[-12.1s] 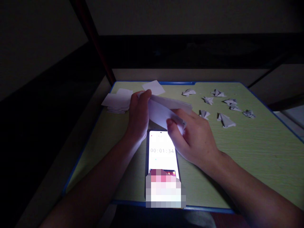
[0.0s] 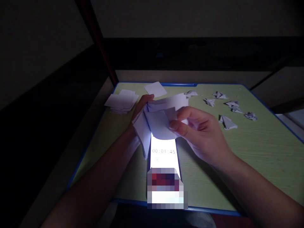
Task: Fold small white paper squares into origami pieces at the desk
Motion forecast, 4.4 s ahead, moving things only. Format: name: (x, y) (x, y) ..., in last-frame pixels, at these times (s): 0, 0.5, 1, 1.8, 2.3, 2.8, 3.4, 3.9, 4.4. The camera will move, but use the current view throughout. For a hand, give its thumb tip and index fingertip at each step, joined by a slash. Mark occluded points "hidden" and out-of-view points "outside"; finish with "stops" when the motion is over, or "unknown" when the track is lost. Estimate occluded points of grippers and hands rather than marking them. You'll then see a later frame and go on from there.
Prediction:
stack of white paper sheets: (159, 118) (163, 119) (158, 112) (163, 123) (161, 123) (167, 105) (168, 111) (168, 113) (189, 122)
right hand: (168, 124)/(177, 130) (173, 124)/(175, 101) (165, 122)/(170, 115) (177, 134)/(170, 129) (182, 146)/(166, 123) (179, 106)/(182, 101) (183, 99)/(184, 103) (181, 100)/(181, 101) (209, 85)/(210, 89)

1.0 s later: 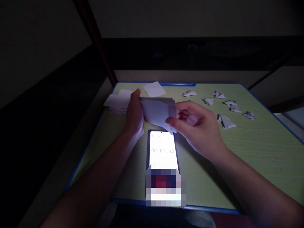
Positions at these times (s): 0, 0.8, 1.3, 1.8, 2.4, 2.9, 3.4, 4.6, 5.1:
stack of white paper sheets: (157, 112) (161, 123) (159, 123) (166, 105) (167, 111) (167, 113) (187, 122) (179, 104) (185, 106)
left hand: (138, 89)/(147, 95) (154, 92)/(152, 109) (146, 93)/(148, 104) (152, 98)/(147, 99) (154, 102)/(153, 103) (154, 100)/(154, 104) (179, 115)/(178, 116) (189, 125)/(186, 105) (190, 115)/(184, 104)
right hand: (163, 122)/(168, 115) (175, 134)/(169, 129) (179, 145)/(164, 123) (177, 106)/(181, 101) (182, 99)/(183, 103) (180, 100)/(180, 101) (207, 85)/(208, 89) (174, 107)/(181, 99) (182, 99)/(182, 88)

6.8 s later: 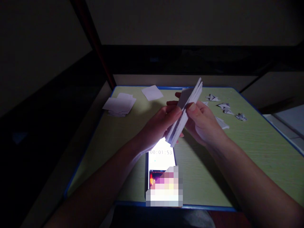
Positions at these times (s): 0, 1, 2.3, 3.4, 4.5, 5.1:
stack of white paper sheets: (184, 111) (191, 114) (189, 99) (166, 105) (174, 111) (174, 113)
left hand: (183, 106)/(186, 114) (202, 146)/(195, 124) (162, 102)/(161, 97) (166, 112)/(161, 105) (172, 112)/(169, 107) (171, 113)/(179, 106)
right hand: (187, 105)/(178, 102) (183, 110)/(186, 86) (187, 108)/(188, 106) (174, 103)/(167, 101) (191, 96)/(173, 97) (177, 107)/(184, 87)

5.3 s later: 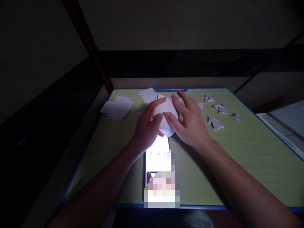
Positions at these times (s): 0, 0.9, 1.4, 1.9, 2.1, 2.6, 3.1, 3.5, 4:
stack of white paper sheets: (167, 113) (166, 111) (167, 106) (163, 108) (165, 108) (164, 111) (164, 111) (160, 108) (164, 112)
left hand: (166, 114)/(168, 101) (164, 110)/(157, 93) (164, 109)/(160, 104) (159, 105)/(158, 106) (162, 105)/(162, 109) (160, 103)/(161, 110) (164, 106)/(161, 111) (163, 104)/(158, 104) (160, 101)/(164, 105)
right hand: (165, 115)/(169, 97) (170, 112)/(168, 104) (170, 110)/(170, 114) (163, 113)/(165, 117) (171, 106)/(168, 118) (174, 104)/(168, 123) (173, 105)/(167, 122) (169, 109)/(176, 111) (175, 108)/(173, 105)

